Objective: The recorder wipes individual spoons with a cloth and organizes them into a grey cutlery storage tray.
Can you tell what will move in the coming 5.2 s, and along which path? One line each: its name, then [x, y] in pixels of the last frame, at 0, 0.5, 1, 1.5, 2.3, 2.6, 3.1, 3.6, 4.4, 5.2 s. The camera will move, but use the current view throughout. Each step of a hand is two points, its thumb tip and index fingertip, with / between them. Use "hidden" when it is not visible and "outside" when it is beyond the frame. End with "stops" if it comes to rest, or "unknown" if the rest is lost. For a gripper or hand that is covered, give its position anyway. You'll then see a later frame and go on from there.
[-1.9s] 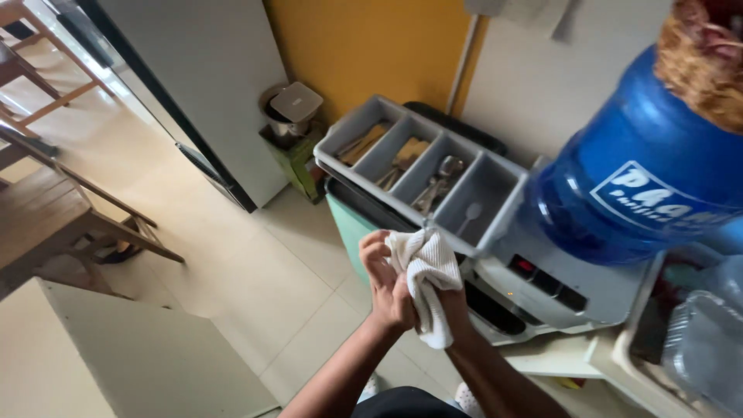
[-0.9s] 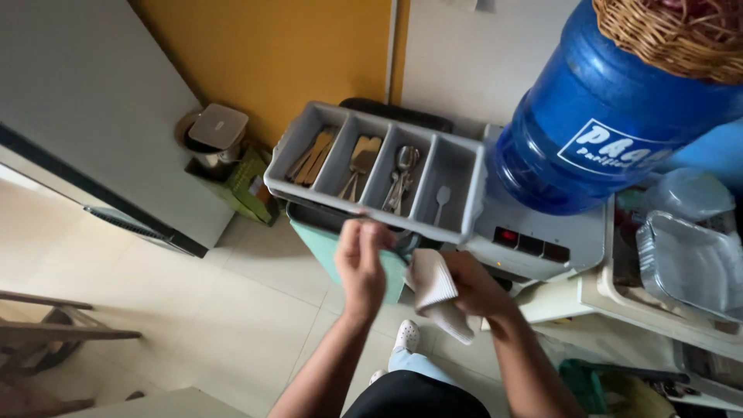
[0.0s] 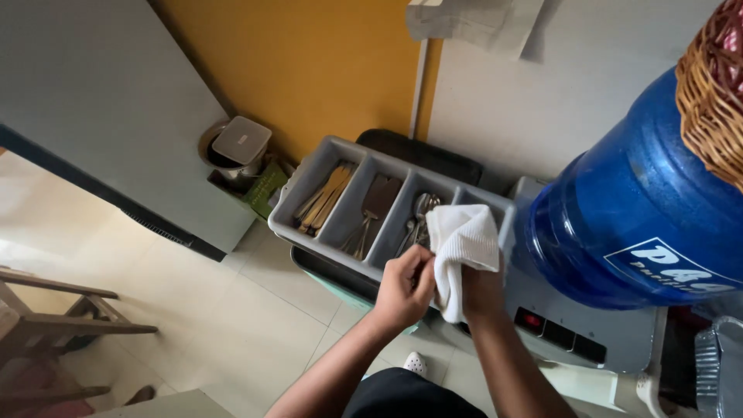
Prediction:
white cloth: [462, 246] [455, 256] [443, 260] [459, 292] [543, 398] outside outside outside outside outside
small steel spoon: [433, 251] [452, 214] [426, 222] [425, 216] hidden hidden hidden hidden hidden hidden
left hand: [435, 263]/[435, 269] [426, 245]/[420, 215] [432, 229]/[434, 224] [431, 221]/[428, 229] [504, 346]/[517, 325] outside outside outside outside outside
right hand: [462, 245]/[459, 232] [473, 248]/[459, 231] [432, 257]/[447, 243] [464, 289]/[467, 276] [550, 409]/[566, 393] outside outside outside outside outside

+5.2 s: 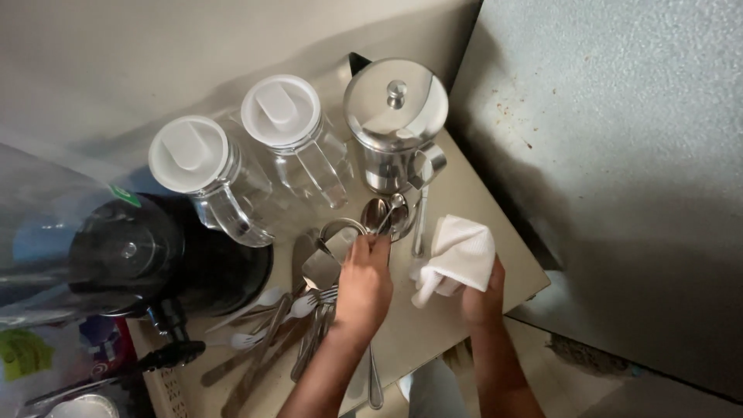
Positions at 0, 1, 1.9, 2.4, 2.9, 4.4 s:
white cloth: [457, 255] [436, 255] [430, 249] [302, 303] outside outside
large round steel spoon: [384, 228] [385, 300] [374, 304] hidden hidden outside
left hand: [378, 261]/[387, 241] [397, 299]/[397, 291] [382, 319]/[382, 312] outside/[259, 415] outside outside
right hand: [447, 251]/[450, 234] [425, 253]/[435, 236] [416, 244]/[423, 233] [270, 308]/[281, 271] outside/[4, 390] outside

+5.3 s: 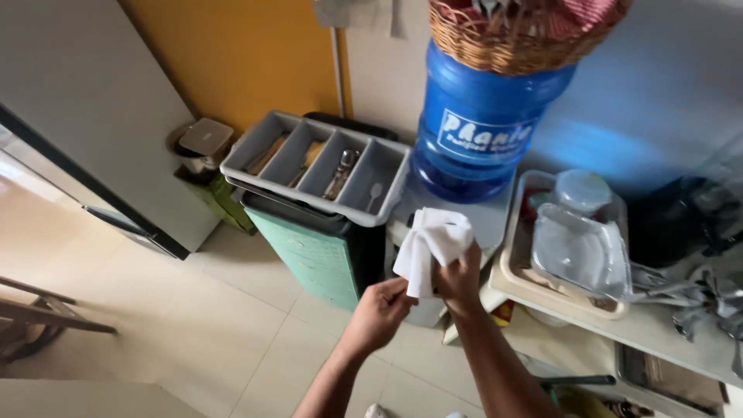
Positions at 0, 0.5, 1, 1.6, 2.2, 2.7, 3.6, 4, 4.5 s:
white cloth: [432, 243] [358, 236] [354, 192] [364, 163] [326, 137] [327, 138] [341, 151] stops
large round steel spoon: [404, 286] [370, 197] [338, 154] [310, 127] hidden hidden [305, 161] stops
left hand: [410, 298]/[411, 304] [331, 231]/[337, 236] [337, 160]/[346, 166] [311, 133]/[314, 147] [294, 155]/[300, 158] [295, 158]/[300, 162] [299, 159]/[303, 169] stops
right hand: [420, 247]/[421, 233] [357, 239]/[352, 235] [348, 191]/[342, 176] [370, 171]/[366, 164] [324, 135]/[335, 128] [326, 136]/[345, 118] [348, 146]/[353, 137] [342, 142]/[353, 135] [340, 144]/[347, 133]

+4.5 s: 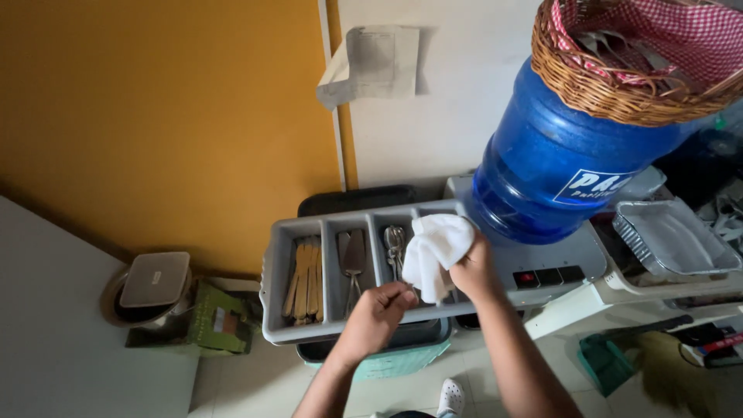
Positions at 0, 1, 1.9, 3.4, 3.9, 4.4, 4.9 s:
white cloth: [435, 250] [409, 269] [415, 271] [265, 259] [144, 269] [143, 203] [99, 168]
large round steel spoon: [412, 289] [425, 245] [398, 227] hidden hidden hidden hidden
left hand: [412, 297]/[416, 304] [385, 287]/[396, 288] [406, 244]/[412, 242] [247, 281]/[218, 254] [121, 312]/[81, 291] [92, 244]/[44, 219] [35, 198]/outside
right hand: [435, 243]/[437, 227] [411, 262]/[402, 256] [411, 271]/[406, 266] [264, 267]/[254, 253] [144, 270]/[133, 261] [132, 207]/[128, 196] [90, 171]/[81, 158]

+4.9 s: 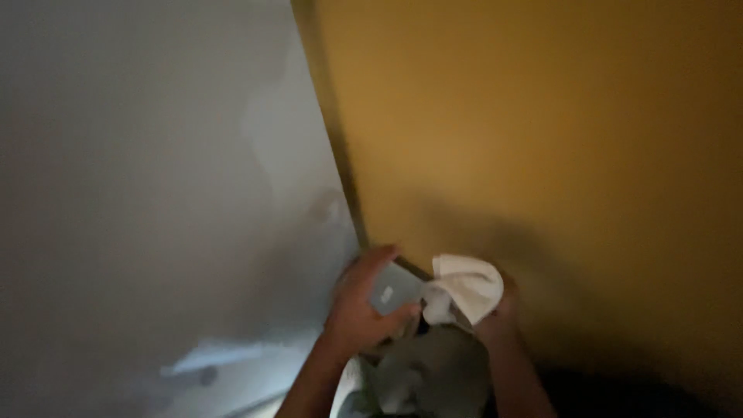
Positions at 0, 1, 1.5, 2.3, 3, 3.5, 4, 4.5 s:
white cloth: [464, 288] [469, 239] [475, 312] outside outside hidden hidden hidden
left hand: [414, 306]/[393, 248] [425, 243]/[416, 187] [423, 287]/[435, 232] outside/[502, 417] outside unknown
right hand: [456, 283]/[461, 261] [463, 239]/[484, 213] [466, 310]/[499, 292] outside outside unknown

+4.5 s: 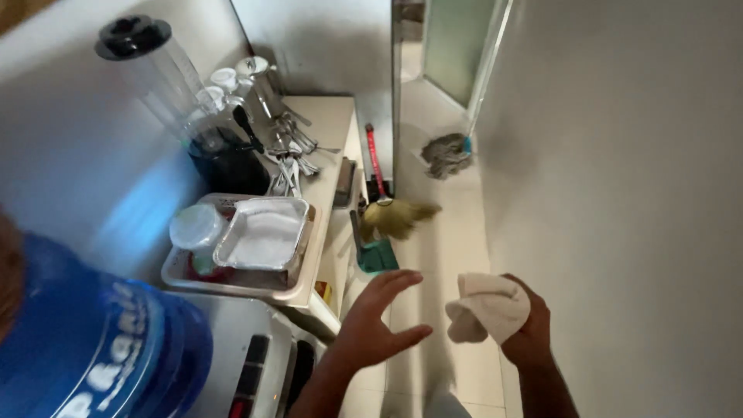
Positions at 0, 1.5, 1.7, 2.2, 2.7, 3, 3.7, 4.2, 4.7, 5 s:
white cloth: [488, 308] [335, 107] [327, 108] [318, 111] [321, 109] [310, 95] [301, 53] [323, 122] [335, 184] [339, 159]
steel table knife: [296, 115] [296, 115] [296, 115] [296, 115] [300, 139] [292, 91] [284, 44] [319, 110] [362, 189] [384, 179]
left hand: [428, 332]/[417, 278] [310, 102]/[304, 101] [307, 103]/[300, 103] [303, 136]/[295, 133] [313, 159]/[309, 159] [309, 107]/[307, 110] [302, 77]/[294, 77] [348, 127]/[335, 119] [370, 194]/[374, 194] [375, 194]/[380, 192]
right hand: [481, 303]/[486, 284] [339, 109]/[331, 105] [328, 108]/[322, 104] [317, 111]/[314, 110] [320, 109]/[316, 107] [315, 92]/[308, 95] [300, 49]/[279, 66] [308, 114]/[300, 120] [325, 166]/[315, 180] [330, 145]/[315, 154]

